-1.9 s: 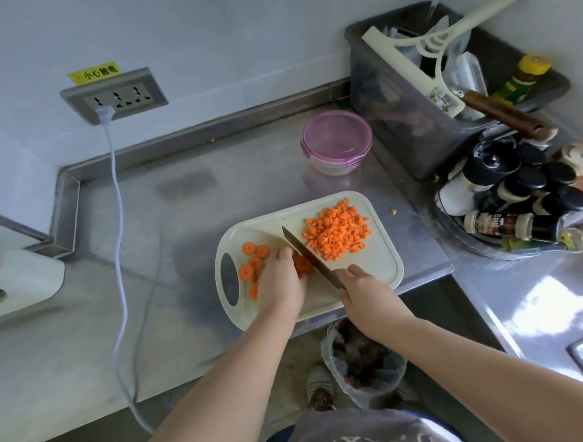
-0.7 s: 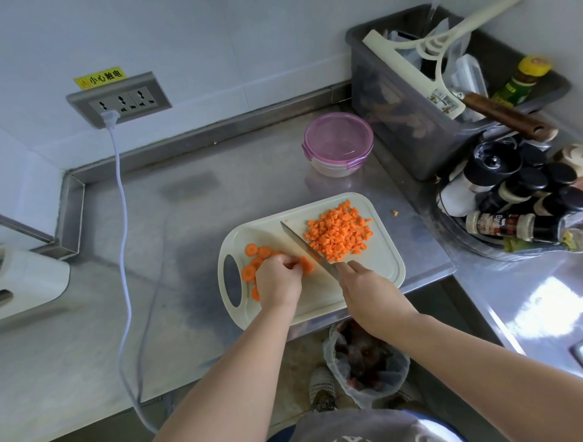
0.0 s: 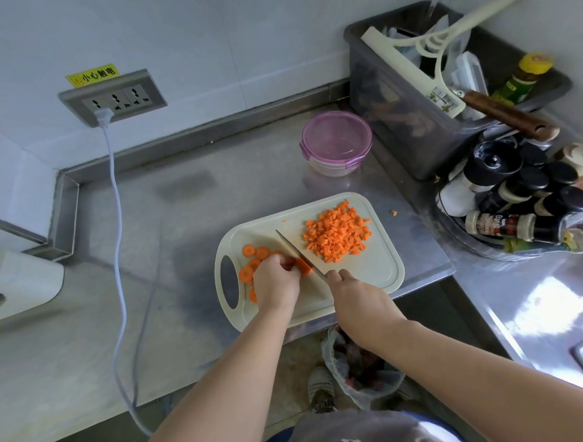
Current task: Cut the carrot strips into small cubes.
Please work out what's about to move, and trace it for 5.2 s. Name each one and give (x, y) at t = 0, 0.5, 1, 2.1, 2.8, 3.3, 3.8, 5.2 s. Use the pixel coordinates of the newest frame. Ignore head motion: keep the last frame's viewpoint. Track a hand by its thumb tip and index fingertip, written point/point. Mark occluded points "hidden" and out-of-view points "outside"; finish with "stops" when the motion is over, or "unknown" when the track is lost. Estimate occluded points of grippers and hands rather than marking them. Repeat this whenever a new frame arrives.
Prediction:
right hand: (350, 302)/(329, 280) (350, 296)/(328, 271) (347, 303)/(326, 280) (345, 301)/(326, 281) (344, 305)/(325, 282) (345, 300)/(325, 279) (346, 295)/(329, 276) (349, 286)/(331, 268)

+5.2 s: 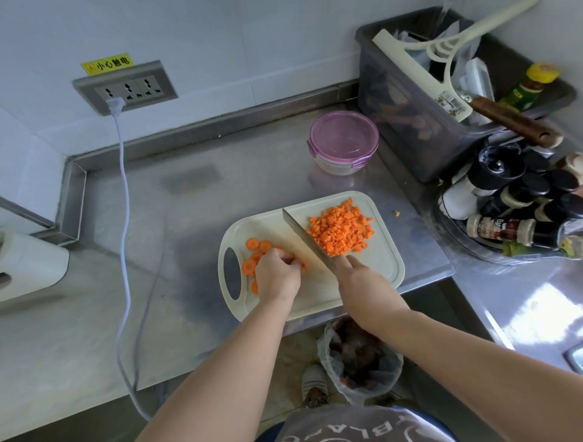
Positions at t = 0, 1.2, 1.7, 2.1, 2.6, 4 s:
kitchen knife with black handle: (317, 249) (344, 303) (362, 269) (361, 237) (355, 242) (341, 258)
stack of carrot pieces: (302, 264) (306, 289) stops
small carrot strips: hidden (301, 262) (301, 262) (305, 262) (307, 258) (309, 253)
left hand: (300, 255)/(301, 256) (314, 293)/(317, 275) (288, 259)/(295, 246) (308, 264)/(309, 260) (314, 262)/(310, 250) (308, 250)/(305, 245)
right hand: (350, 282)/(334, 264) (409, 317)/(368, 296) (421, 297)/(383, 264) (384, 258)/(375, 248) (374, 261)/(368, 259) (361, 274)/(349, 267)

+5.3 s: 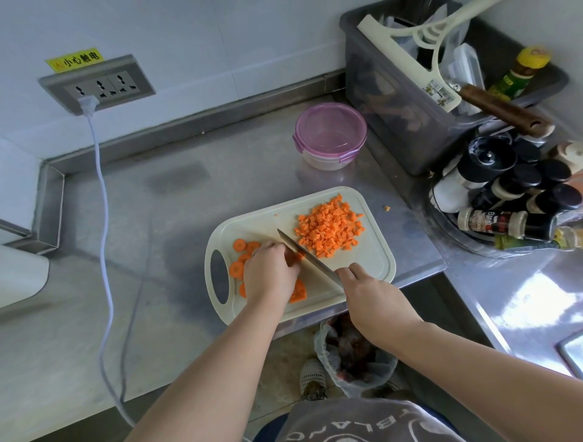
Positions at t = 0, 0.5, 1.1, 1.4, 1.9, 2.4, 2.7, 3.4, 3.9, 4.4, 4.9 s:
kitchen knife with black handle: (321, 264) (325, 257) (317, 263) (314, 263) (332, 245) (348, 245) (348, 246) (324, 268) (315, 263) (318, 257) (314, 259)
stack of carrot pieces: (298, 291) (298, 291) (298, 291) (298, 291) (298, 291) (298, 291) (298, 291) (296, 285) (296, 265) (300, 257) (298, 258)
small carrot strips: (298, 256) (299, 254) (297, 256) (297, 256) (305, 241) hidden hidden hidden hidden hidden hidden
left hand: (294, 256)/(286, 253) (299, 252)/(292, 253) (295, 253)/(287, 252) (293, 254)/(287, 254) (304, 245)/(300, 242) (305, 222)/(319, 228) (296, 211)/(312, 205) (305, 285)/(296, 266) (299, 267)/(289, 254) (300, 258)/(294, 248) (299, 257)/(293, 252)
right hand: (362, 299)/(338, 273) (352, 280)/(342, 267) (360, 299)/(339, 277) (360, 301)/(337, 277) (367, 271)/(350, 256) (386, 258)/(354, 228) (392, 260)/(360, 230) (345, 278)/(332, 269) (343, 289)/(328, 269) (344, 281)/(330, 262) (346, 290)/(327, 263)

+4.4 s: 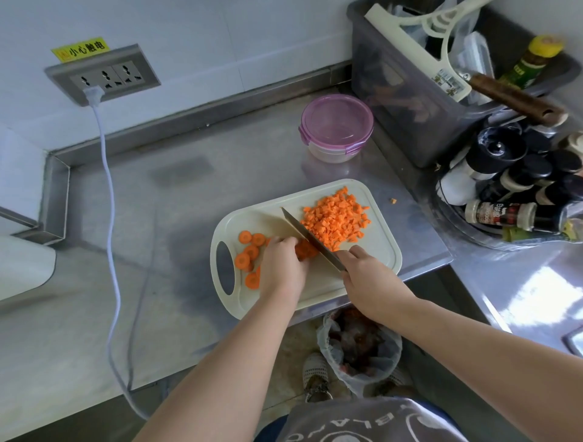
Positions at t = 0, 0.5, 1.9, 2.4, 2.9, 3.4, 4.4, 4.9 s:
kitchen knife with black handle: (323, 249) (320, 250) (316, 253) (310, 251) (315, 252) (311, 256) (338, 224) (349, 239)
stack of carrot pieces: (306, 249) (304, 250) (303, 252) (301, 252) (302, 253) (303, 255) (322, 233) hidden
left hand: (305, 250)/(299, 240) (305, 249)/(299, 244) (303, 252)/(294, 245) (303, 252)/(293, 247) (300, 251)/(294, 248) (297, 252)/(288, 246) (295, 227)/(297, 223) (302, 225)/(325, 232)
right hand: (350, 273)/(335, 254) (352, 282)/(333, 255) (358, 289)/(336, 267) (356, 283)/(334, 262) (353, 286)/(335, 265) (355, 291)/(333, 269) (365, 248)/(355, 231) (413, 263)/(373, 243)

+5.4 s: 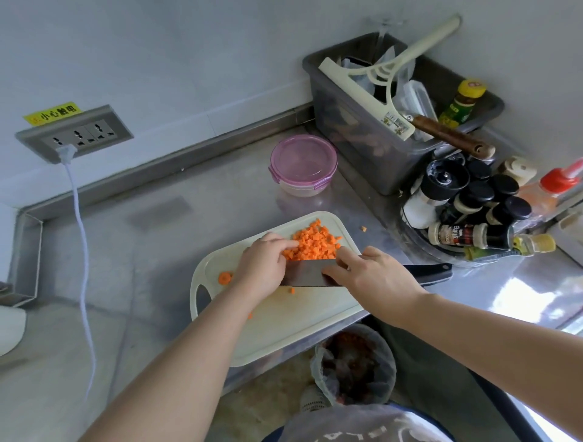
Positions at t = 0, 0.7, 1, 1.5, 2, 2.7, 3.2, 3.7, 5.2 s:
kitchen knife with black handle: (317, 272) (306, 277) (303, 266) (311, 261) (309, 262) (308, 261) (306, 268) (307, 265) (322, 256)
stack of round carrot slices: hidden hidden (221, 299) (228, 291) (231, 303) (279, 311) (273, 318) (273, 318) hidden
round carrot slice: (232, 324) (232, 324) (232, 324) (232, 324) (232, 324) (232, 323) (232, 322) (239, 311) hidden
left hand: (274, 252)/(297, 242) (209, 289)/(223, 276) (225, 304)/(225, 286) (231, 291)/(231, 280) (234, 306)/(238, 299) (277, 308)/(280, 300) (239, 320)/(229, 304) (242, 310)/(235, 291) (313, 292)/(299, 249)
right hand: (380, 301)/(342, 280) (326, 289)/(317, 285) (323, 278)/(314, 275) (329, 272)/(321, 272) (327, 272)/(321, 273) (328, 273)/(319, 272) (324, 278)/(317, 279) (325, 277)/(318, 277) (339, 270)/(334, 272)

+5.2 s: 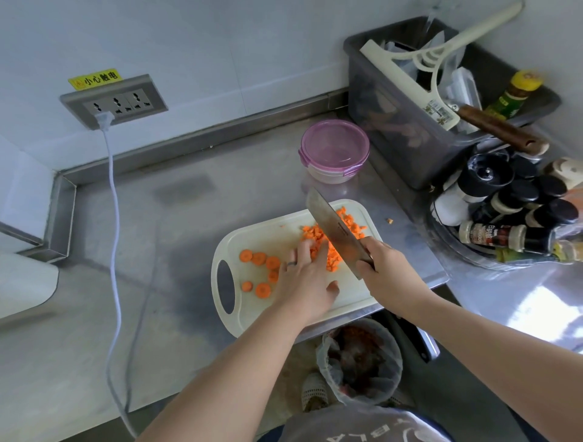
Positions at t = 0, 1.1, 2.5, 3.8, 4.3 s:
kitchen knife with black handle: (347, 242) (347, 238) (309, 263) (298, 265) (298, 265)
left hand: (334, 278)/(324, 234) (330, 264)/(321, 226) (293, 267)/(290, 259) (293, 265)/(287, 264) (294, 266)/(286, 263)
right hand: (364, 258)/(358, 259) (358, 252)/(358, 260) (332, 288)/(320, 271) (337, 302)/(320, 283) (334, 301)/(319, 285)

